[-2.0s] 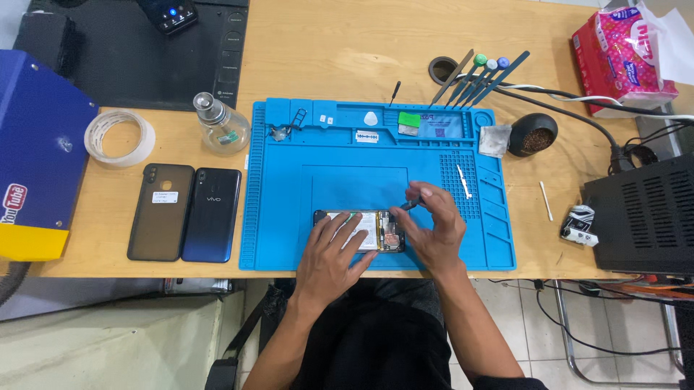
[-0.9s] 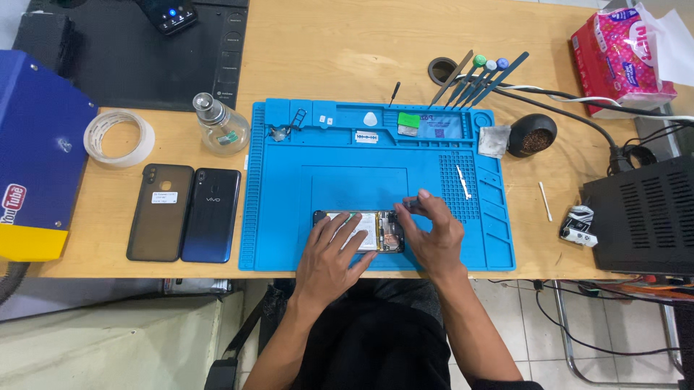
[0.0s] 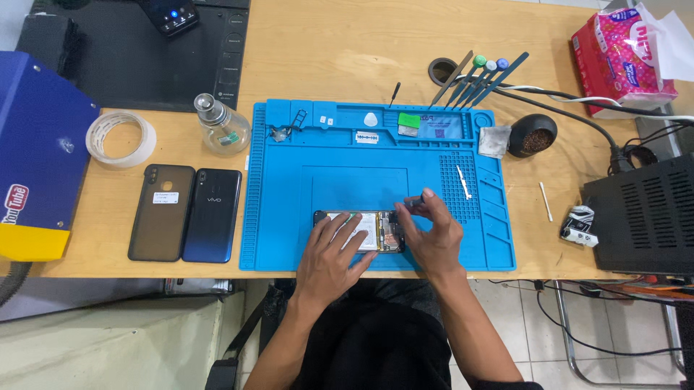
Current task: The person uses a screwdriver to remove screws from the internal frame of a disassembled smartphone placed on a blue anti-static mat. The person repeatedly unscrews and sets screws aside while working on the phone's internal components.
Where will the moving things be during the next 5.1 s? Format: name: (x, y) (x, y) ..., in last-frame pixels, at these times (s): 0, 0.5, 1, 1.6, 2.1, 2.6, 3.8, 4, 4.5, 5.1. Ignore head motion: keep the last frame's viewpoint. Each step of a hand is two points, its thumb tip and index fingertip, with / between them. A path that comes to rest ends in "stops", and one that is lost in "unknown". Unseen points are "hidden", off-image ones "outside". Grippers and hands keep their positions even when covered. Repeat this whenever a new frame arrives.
precision screwdriver with black cap: (414, 203) (412, 207) (410, 204) (424, 198) (455, 205) (532, 227) (531, 227) (533, 227) (534, 231) (500, 225)
left hand: (375, 252)/(365, 234) (375, 253)/(365, 235) (375, 253)/(365, 235) (375, 252)/(365, 234) (375, 252)/(365, 234) (401, 258)/(392, 239) (497, 228)/(481, 216) (495, 226)/(477, 217) (493, 223)/(481, 213) (340, 230)/(329, 215)
right hand: (400, 208)/(427, 190) (400, 212)/(423, 197) (401, 210)/(421, 187) (409, 211)/(442, 183) (436, 207)/(501, 193) (522, 218)/(546, 240) (521, 220)/(555, 231) (523, 220)/(581, 229) (529, 226)/(589, 241) (480, 223)/(538, 212)

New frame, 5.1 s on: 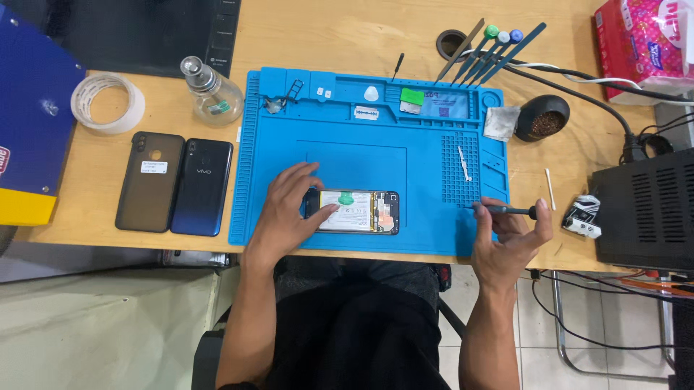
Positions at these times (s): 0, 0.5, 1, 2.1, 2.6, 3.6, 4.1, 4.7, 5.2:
precision screwdriver with black cap: (502, 209) (440, 194) (429, 198) (429, 198) (433, 197) (414, 202) (416, 201) (412, 194) (407, 197)
right hand: (481, 206)/(543, 197) (421, 198)/(475, 176) (413, 201)/(454, 181) (415, 196)/(454, 186) (420, 196)/(455, 182) (403, 204)/(433, 199) (407, 199)/(438, 193) (399, 198)/(424, 181) (397, 204)/(413, 181)

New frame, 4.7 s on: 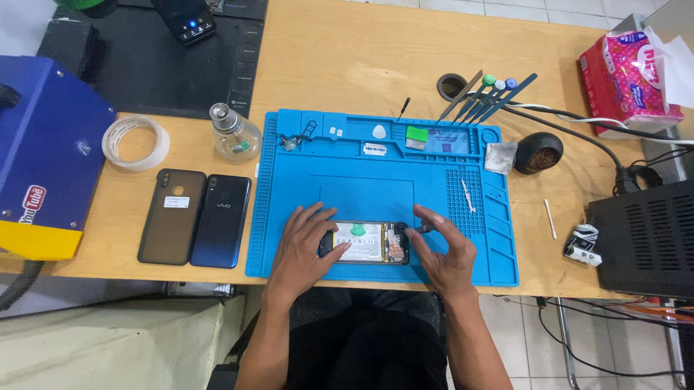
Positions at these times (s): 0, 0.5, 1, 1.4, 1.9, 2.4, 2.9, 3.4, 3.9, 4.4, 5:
right hand: (411, 232)/(435, 218) (409, 237)/(424, 217) (412, 231)/(426, 218) (415, 235)/(421, 215) (419, 231)/(428, 214) (414, 229)/(428, 210) (414, 232)/(429, 208) (416, 231)/(437, 209) (412, 233)/(428, 209) (417, 233)/(436, 206) (422, 230)/(442, 205)

